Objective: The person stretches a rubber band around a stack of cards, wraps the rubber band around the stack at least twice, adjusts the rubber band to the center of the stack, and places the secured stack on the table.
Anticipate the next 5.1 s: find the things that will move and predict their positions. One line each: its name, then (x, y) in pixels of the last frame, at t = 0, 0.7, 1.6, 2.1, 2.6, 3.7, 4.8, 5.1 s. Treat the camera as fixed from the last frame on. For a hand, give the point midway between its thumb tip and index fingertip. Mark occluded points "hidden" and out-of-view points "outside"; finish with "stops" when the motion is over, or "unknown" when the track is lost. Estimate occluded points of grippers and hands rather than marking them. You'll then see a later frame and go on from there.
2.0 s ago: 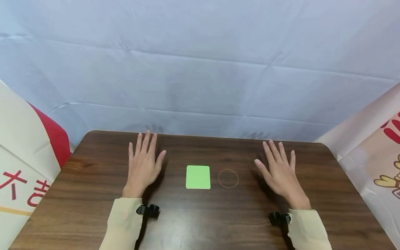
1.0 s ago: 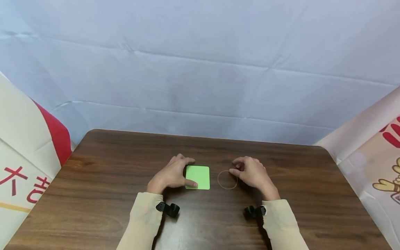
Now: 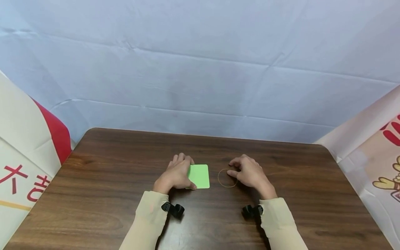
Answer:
stack of green and yellow square cards: (198, 176) (199, 174) (200, 171) (197, 165) (197, 163) hidden (196, 162) (196, 162)
tan rubber band: (227, 178) (227, 178) (225, 181) (228, 172) (229, 159) hidden (240, 151) (232, 148)
left hand: (200, 176) (200, 167) (202, 166) (199, 160) (198, 157) unknown
right hand: (233, 169) (235, 173) (230, 173) (234, 165) (234, 159) unknown

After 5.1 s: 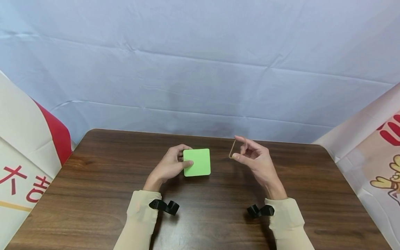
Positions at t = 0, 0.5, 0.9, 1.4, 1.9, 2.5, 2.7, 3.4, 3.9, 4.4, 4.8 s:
stack of green and yellow square cards: (197, 162) (198, 162) (198, 163) (203, 163) (206, 164) (207, 165) (211, 168) (216, 166) (203, 150) (191, 143) (190, 142)
tan rubber band: (233, 148) (238, 150) (236, 151) (228, 158) (221, 166) (219, 168) (218, 168) (216, 168) (209, 166) (202, 166) (203, 165)
left hand: (198, 157) (199, 158) (199, 158) (203, 157) (207, 159) (208, 160) (211, 162) (215, 162) (202, 147) (191, 143) (189, 143)
right hand: (240, 147) (240, 146) (238, 148) (229, 157) (221, 165) (219, 166) (219, 167) (217, 167) (215, 175) (214, 189) (210, 182)

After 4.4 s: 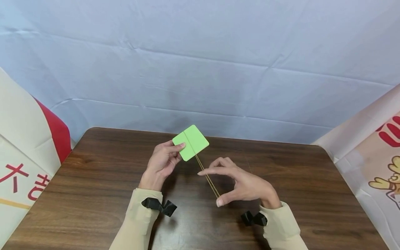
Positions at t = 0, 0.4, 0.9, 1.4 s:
stack of green and yellow square cards: (191, 142) (189, 142) (187, 140) (183, 138)
left hand: (190, 142) (189, 142) (186, 141) (182, 139)
right hand: (213, 189) (209, 181) (207, 173) (209, 165)

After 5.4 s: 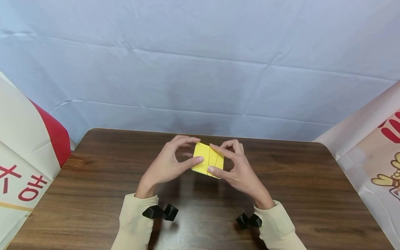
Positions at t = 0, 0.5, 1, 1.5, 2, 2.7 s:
stack of green and yellow square cards: (208, 160) (206, 164) (205, 165) (205, 163) (204, 162) (204, 170)
tan rubber band: (211, 161) (209, 164) (207, 165) (206, 163) (206, 162) (205, 170)
left hand: (207, 154) (205, 158) (204, 163) (204, 161) (204, 160) (203, 169)
right hand: (214, 158) (212, 161) (213, 163) (213, 161) (215, 164) (214, 170)

